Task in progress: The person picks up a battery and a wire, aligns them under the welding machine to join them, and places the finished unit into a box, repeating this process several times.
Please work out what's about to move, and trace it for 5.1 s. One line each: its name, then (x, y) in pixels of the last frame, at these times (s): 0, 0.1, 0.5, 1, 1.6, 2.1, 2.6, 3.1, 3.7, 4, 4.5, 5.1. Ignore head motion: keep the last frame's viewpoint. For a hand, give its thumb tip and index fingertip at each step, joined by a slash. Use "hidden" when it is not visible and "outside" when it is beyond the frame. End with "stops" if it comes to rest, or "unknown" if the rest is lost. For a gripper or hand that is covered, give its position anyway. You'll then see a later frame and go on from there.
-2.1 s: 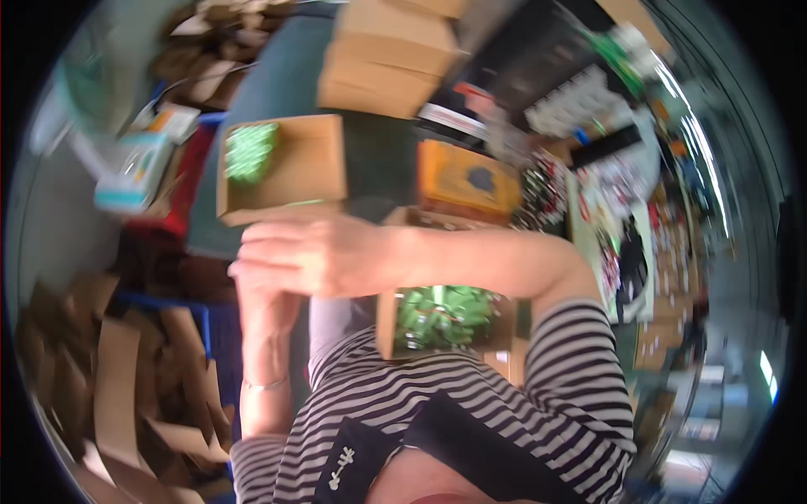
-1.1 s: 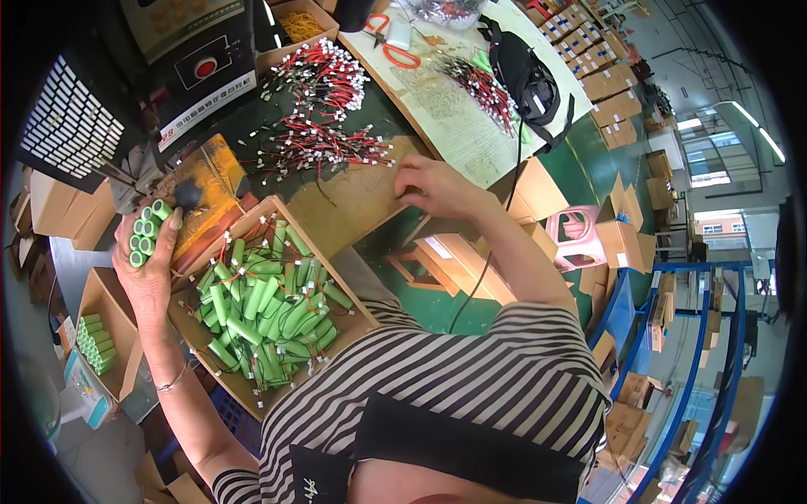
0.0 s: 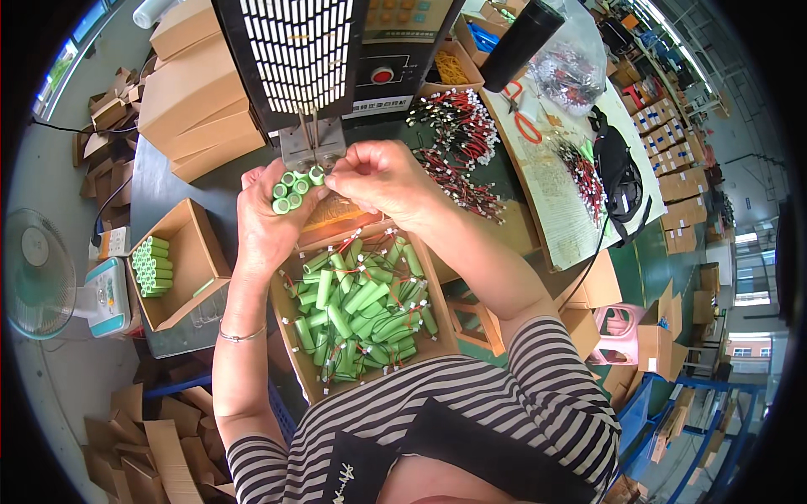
bunch of green cylindrical batteries: (295, 188) (296, 185) (295, 186) (296, 186) (257, 221) (287, 199) (295, 184) (283, 257) (285, 205) (283, 201) (292, 199) (295, 186)
red and black wire with white connector: (330, 176) (332, 173) (330, 170) (331, 177) (334, 224) (347, 179) (333, 172) (338, 245) hidden hidden hidden hidden
red and black wire with white connector: hidden hidden hidden hidden hidden hidden hidden hidden hidden (468, 147) (352, 177) (335, 169)
left hand: (319, 193)/(296, 190) (324, 187)/(303, 177) (323, 188)/(306, 169) (316, 190)/(295, 173) (305, 216)/(283, 200) (317, 198)/(297, 182) (324, 185)/(303, 172) (329, 264)/(315, 239) (318, 205)/(301, 190) (321, 203)/(301, 183) (322, 199)/(304, 182) (324, 185)/(303, 170)
right hand: (325, 180)/(334, 180) (326, 179)/(335, 179) (325, 180)/(337, 181) (331, 185)/(339, 186) (355, 229)/(354, 216) (348, 184)/(350, 179) (329, 177)/(342, 180) (445, 149)/(430, 154) (471, 199)/(464, 193) (472, 153)/(471, 148) (364, 179)/(371, 178) (337, 174)/(348, 175)

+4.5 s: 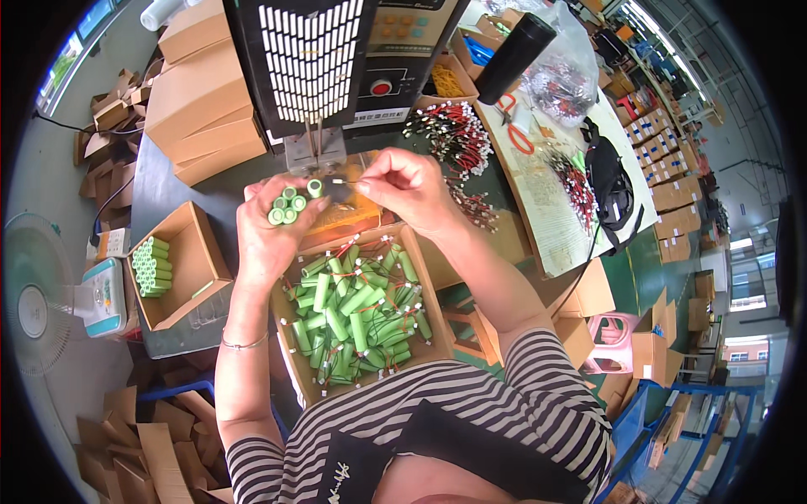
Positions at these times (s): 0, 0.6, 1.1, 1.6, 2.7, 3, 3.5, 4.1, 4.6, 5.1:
bunch of green cylindrical batteries: (291, 203) (294, 191) (258, 262) (268, 210) (297, 192) (298, 193) (299, 192) (303, 268) (280, 209) (285, 205)
red and black wire with white connector: (349, 183) (333, 175) (339, 228) (346, 197) (332, 180) (331, 181) (329, 184) (357, 272) hidden hidden
left hand: (320, 204)/(303, 187) (322, 190)/(302, 176) (289, 237)/(291, 245) (305, 204)/(283, 195) (319, 189)/(302, 179) (319, 190)/(302, 177) (320, 189)/(304, 174) (334, 268)/(323, 245) (319, 202)/(311, 186) (317, 201)/(312, 185)
right hand: (361, 186)/(367, 185) (334, 180)/(345, 181) (345, 222)/(355, 220) (355, 203)/(355, 194) (324, 179)/(332, 184) (324, 180)/(333, 186) (322, 180)/(329, 185) (400, 166)/(390, 176) (446, 195)/(436, 193) (442, 213)/(440, 209)

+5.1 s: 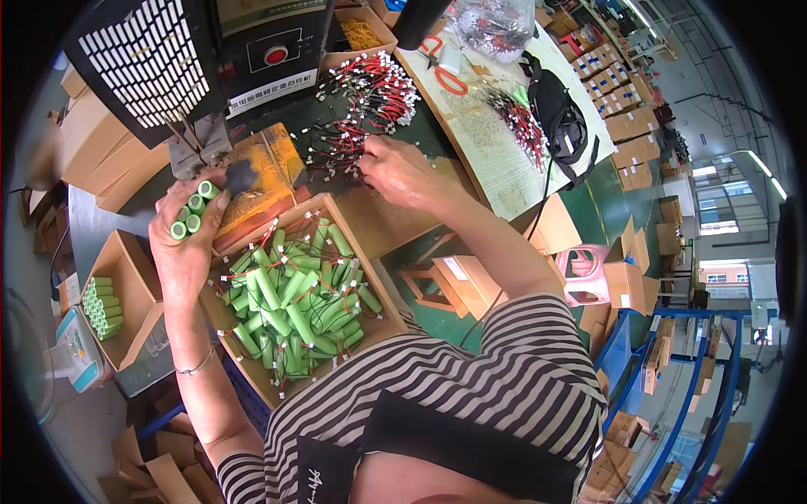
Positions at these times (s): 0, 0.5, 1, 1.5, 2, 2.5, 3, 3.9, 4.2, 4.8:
bunch of green cylindrical batteries: (193, 210) (194, 209) (194, 210) (195, 205) (203, 210) (201, 191) (199, 203) (193, 210) (199, 193) (205, 190)
red and black wire with white connector: hidden hidden hidden (407, 140) (276, 166) (249, 162) (243, 167) (245, 196) (230, 172) (237, 166)
left hand: (224, 196)/(216, 181) (228, 198)/(212, 180) (226, 200)/(212, 180) (230, 201)/(215, 182) (232, 202)/(217, 185) (229, 183)/(206, 193) (222, 192)/(204, 183) (222, 199)/(199, 195) (228, 185)/(209, 172) (230, 181)/(213, 168)
right hand: (371, 174)/(368, 170) (409, 162)/(400, 155) (421, 143)/(404, 133) (408, 147)/(406, 144) (301, 172)/(303, 169) (270, 167)/(276, 170) (261, 169)/(269, 169) (253, 196)/(262, 194) (236, 175)/(245, 176) (245, 166)/(252, 167)

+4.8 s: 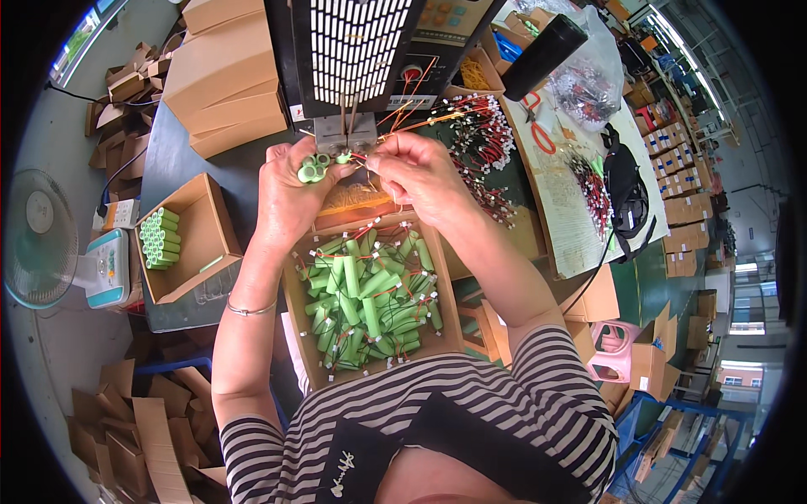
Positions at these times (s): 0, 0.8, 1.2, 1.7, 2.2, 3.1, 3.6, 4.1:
bunch of green cylindrical batteries: (317, 168) (302, 189) (308, 190) (315, 173) (316, 170) (313, 177) (312, 172) (300, 196)
red and black wire with white connector: hidden (454, 216) (424, 181) (372, 156) (373, 155) (356, 160) (358, 157) hidden
left hand: (343, 169)/(330, 151) (345, 193)/(337, 176) (341, 192)/(329, 168) (343, 174)/(330, 160) (349, 170)/(341, 154) (340, 178)/(328, 158) (343, 172)/(328, 157) (339, 196)/(331, 176)
right hand: (368, 160)/(374, 163) (462, 222)/(467, 220) (438, 187)/(439, 187) (383, 164)/(391, 163) (389, 165)/(395, 164) (357, 166)/(366, 168) (358, 160)/(364, 161) (465, 158)/(464, 157)

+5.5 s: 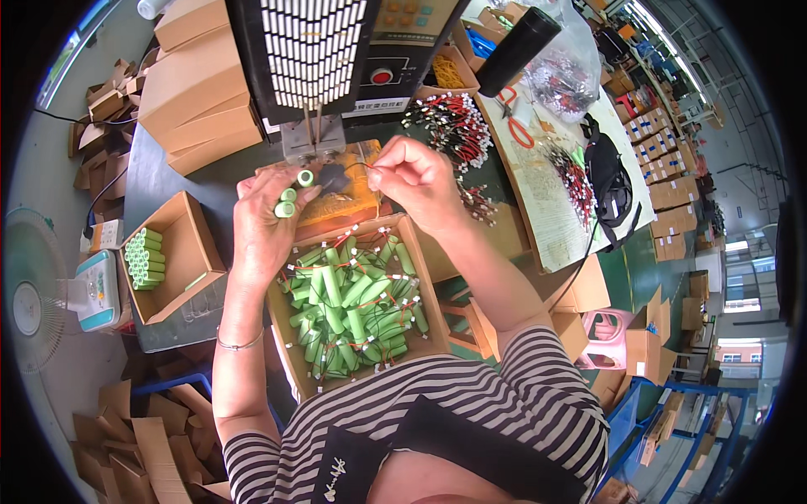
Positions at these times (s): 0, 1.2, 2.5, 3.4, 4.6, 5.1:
bunch of green cylindrical batteries: (290, 197) (294, 184) (297, 179) (277, 192) (289, 191) (297, 180)
red and black wire with white connector: (361, 165) (348, 168) (330, 165) hidden hidden hidden
red and black wire with white connector: hidden hidden hidden hidden (388, 194) (345, 165)
right hand: (373, 178)/(380, 178) (366, 176)/(376, 175) (324, 173)/(335, 174) (487, 198)/(489, 195) (412, 198)/(407, 189) (357, 172)/(361, 166)

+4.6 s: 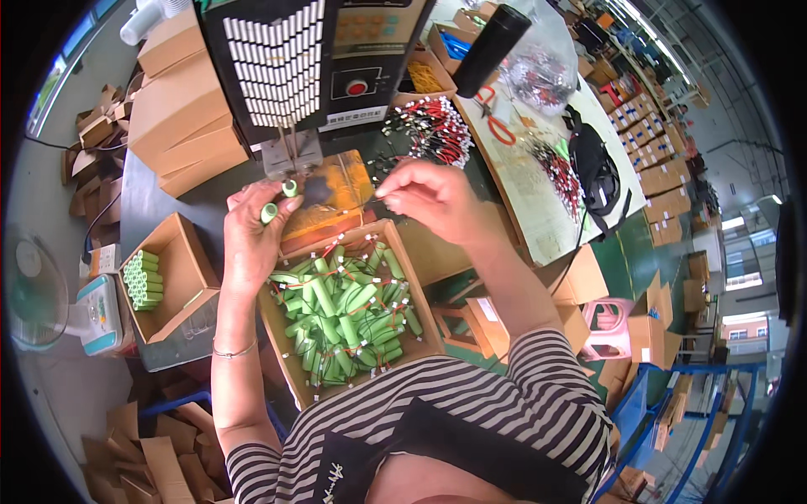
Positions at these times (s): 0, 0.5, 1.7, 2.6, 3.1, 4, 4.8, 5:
bunch of green cylindrical batteries: (276, 203) (283, 192) (274, 202) (275, 211) (257, 212) (283, 192) (298, 184) (299, 180)
red and black wire with white connector: (372, 199) (328, 173) (316, 200) (318, 189) hidden hidden hidden hidden
red and black wire with white connector: hidden hidden hidden hidden (474, 215) (447, 177) (334, 190) (331, 186)
left hand: (295, 205)/(285, 189) (301, 192)/(294, 178) (291, 200)/(285, 186) (291, 210)/(287, 194) (268, 196)/(271, 207) (290, 205)/(283, 189) (299, 198)/(295, 182) (301, 189)/(297, 174)
right hand: (395, 201)/(390, 193) (340, 180)/(344, 174) (326, 203)/(334, 206) (353, 176)/(345, 174) (478, 220)/(482, 218) (455, 180)/(451, 179) (347, 197)/(355, 196) (345, 191)/(352, 192)

